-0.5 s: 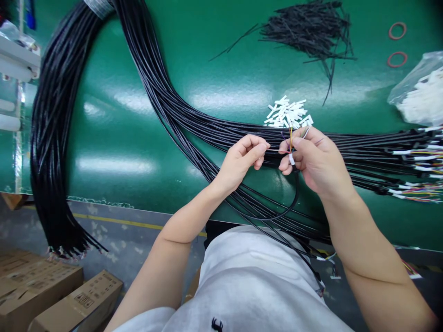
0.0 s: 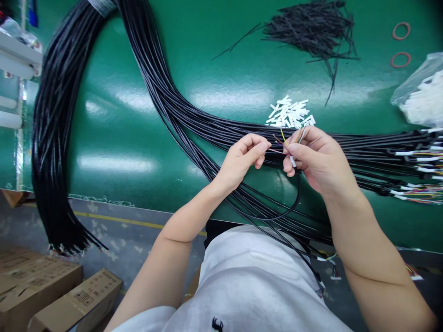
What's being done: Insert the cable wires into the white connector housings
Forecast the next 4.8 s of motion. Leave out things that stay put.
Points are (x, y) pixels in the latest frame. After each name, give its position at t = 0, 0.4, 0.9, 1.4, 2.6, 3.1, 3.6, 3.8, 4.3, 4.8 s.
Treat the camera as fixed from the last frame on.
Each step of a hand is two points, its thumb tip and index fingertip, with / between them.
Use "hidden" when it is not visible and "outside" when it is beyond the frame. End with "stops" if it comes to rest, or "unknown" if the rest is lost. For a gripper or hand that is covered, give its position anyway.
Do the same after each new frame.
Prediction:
left hand: (275, 139)/(267, 148) (272, 139)/(267, 147) (274, 139)/(267, 146) (276, 140)/(270, 149) (275, 141)/(269, 148) (279, 144)/(272, 148) (281, 148)/(276, 151) stops
right hand: (281, 144)/(291, 148) (285, 140)/(292, 139) (292, 138)/(302, 147) (276, 149)/(289, 146) (284, 142)/(295, 140) (283, 149)/(292, 142) (291, 153)/(298, 156) (293, 156)/(300, 158) (292, 156)/(297, 160) (293, 157)/(294, 163)

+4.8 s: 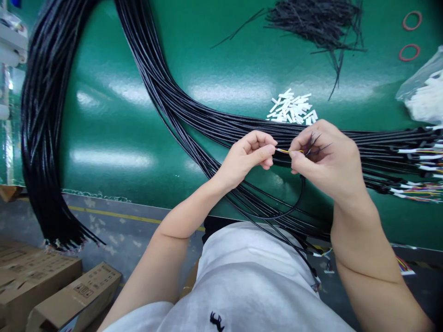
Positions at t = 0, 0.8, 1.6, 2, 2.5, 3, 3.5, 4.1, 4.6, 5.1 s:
white connector housing: hidden hidden (269, 148) (263, 149) (271, 155) (265, 147) (280, 146) (267, 144) (272, 147) (271, 150)
left hand: (285, 146)/(274, 146) (286, 149)/(277, 147) (284, 151)/(275, 144) (288, 148)/(268, 144) (284, 154)/(271, 149) (285, 149)/(265, 143) (289, 156)/(274, 145) (275, 147)/(271, 142) (285, 156)/(278, 145) (283, 158)/(277, 148)
right hand: (293, 154)/(295, 159) (296, 158)/(295, 162) (281, 148)/(286, 148) (277, 148)/(281, 148) (283, 146)/(285, 146) (287, 152)/(288, 157) (288, 153)/(286, 158) (284, 147)/(288, 143) (281, 156)/(289, 149) (287, 150)/(293, 152)

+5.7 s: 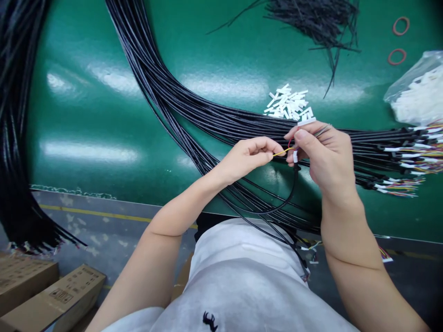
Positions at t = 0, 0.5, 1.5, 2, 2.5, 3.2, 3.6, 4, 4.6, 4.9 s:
white connector housing: (307, 122) (293, 128) (270, 141) (282, 136) (273, 142) (281, 173) (277, 170) (274, 152) (257, 133) (258, 132)
left hand: (276, 159)/(280, 155) (270, 149)/(274, 150) (276, 127)/(269, 137) (281, 135)/(282, 133) (276, 136)/(273, 148) (284, 164)/(277, 175) (282, 165)/(280, 158) (293, 166)/(283, 154) (278, 133)/(265, 144) (278, 129)/(266, 145)
right hand: (291, 129)/(288, 140) (282, 143)/(282, 146) (300, 131)/(306, 134) (293, 139)/(297, 139) (292, 140)/(296, 138) (299, 147)/(303, 148) (298, 146)/(300, 145) (288, 145)/(288, 147) (285, 141)/(288, 142) (285, 145)/(287, 145)

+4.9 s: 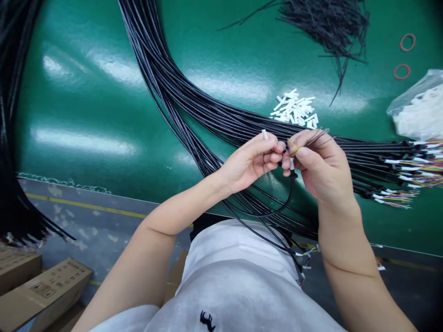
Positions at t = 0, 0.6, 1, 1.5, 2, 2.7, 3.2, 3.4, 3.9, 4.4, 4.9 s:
black cable with colored wire ends: (289, 196) (290, 198) (292, 198) (297, 196) (298, 195) (300, 198) (301, 200) stops
white connector housing: (265, 135) (276, 143) (284, 143) (283, 133) (294, 131) (284, 132) (285, 135) (277, 144) (282, 148) (282, 149) (281, 154)
left hand: (286, 133)/(271, 148) (297, 145)/(273, 150) (291, 153)/(292, 147) (290, 151)/(284, 138) (296, 161)/(286, 163) (293, 149)/(279, 152) (296, 160)/(281, 158) (285, 130)/(278, 139) (289, 148)/(285, 146) (293, 153)/(282, 147) (294, 161)/(281, 152)
right hand: (293, 150)/(295, 151) (292, 155)/(298, 162) (289, 151)/(292, 160) (296, 141)/(297, 143) (308, 133)/(305, 137) (281, 157)/(283, 157) (289, 150)/(290, 156) (282, 156)/(282, 162) (293, 155)/(292, 162) (292, 153)/(291, 161) (288, 157)/(289, 164)

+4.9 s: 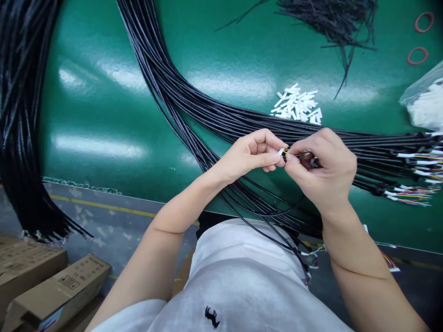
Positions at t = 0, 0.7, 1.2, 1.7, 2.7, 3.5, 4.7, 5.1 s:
white connector housing: (281, 151) (270, 140) (267, 139) (267, 140) (267, 141) (274, 142) (281, 144) (281, 148)
left hand: (293, 158)/(282, 149) (277, 142)/(275, 135) (273, 139)/(272, 133) (272, 140)/(272, 134) (274, 143)/(273, 136) (288, 136)/(276, 142) (290, 147)/(281, 143) (293, 152)/(278, 146)
right hand: (289, 154)/(290, 162) (311, 126)/(306, 132) (311, 126)/(309, 132) (302, 132)/(309, 131) (293, 141)/(306, 141) (289, 142)/(302, 151) (292, 150)/(294, 155) (291, 150)/(290, 154)

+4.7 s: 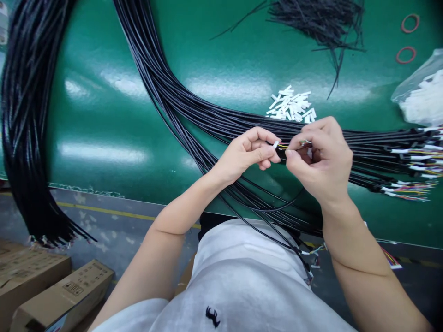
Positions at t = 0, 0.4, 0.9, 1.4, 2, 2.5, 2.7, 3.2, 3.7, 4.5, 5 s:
white connector housing: (276, 144) (275, 148) (276, 149) (269, 137) (276, 140) (273, 143) (271, 145) (265, 141) (270, 137) (272, 139) (271, 141)
left hand: (284, 147)/(276, 143) (287, 151)/(273, 146) (288, 158)/(272, 149) (279, 139)/(272, 136) (285, 151)/(280, 135) (286, 155)/(281, 140) (285, 149)/(275, 144) (280, 141)/(268, 140) (282, 134)/(266, 139) (283, 137)/(272, 139) (279, 139)/(278, 140)
right hand: (287, 150)/(289, 154) (286, 149)/(285, 153) (282, 150)/(282, 154) (292, 136)/(295, 143) (292, 132)/(297, 139) (282, 137)/(286, 134) (289, 133)/(297, 132) (297, 127)/(297, 137) (286, 138)/(289, 144) (279, 151)/(287, 150) (272, 152)/(283, 149)

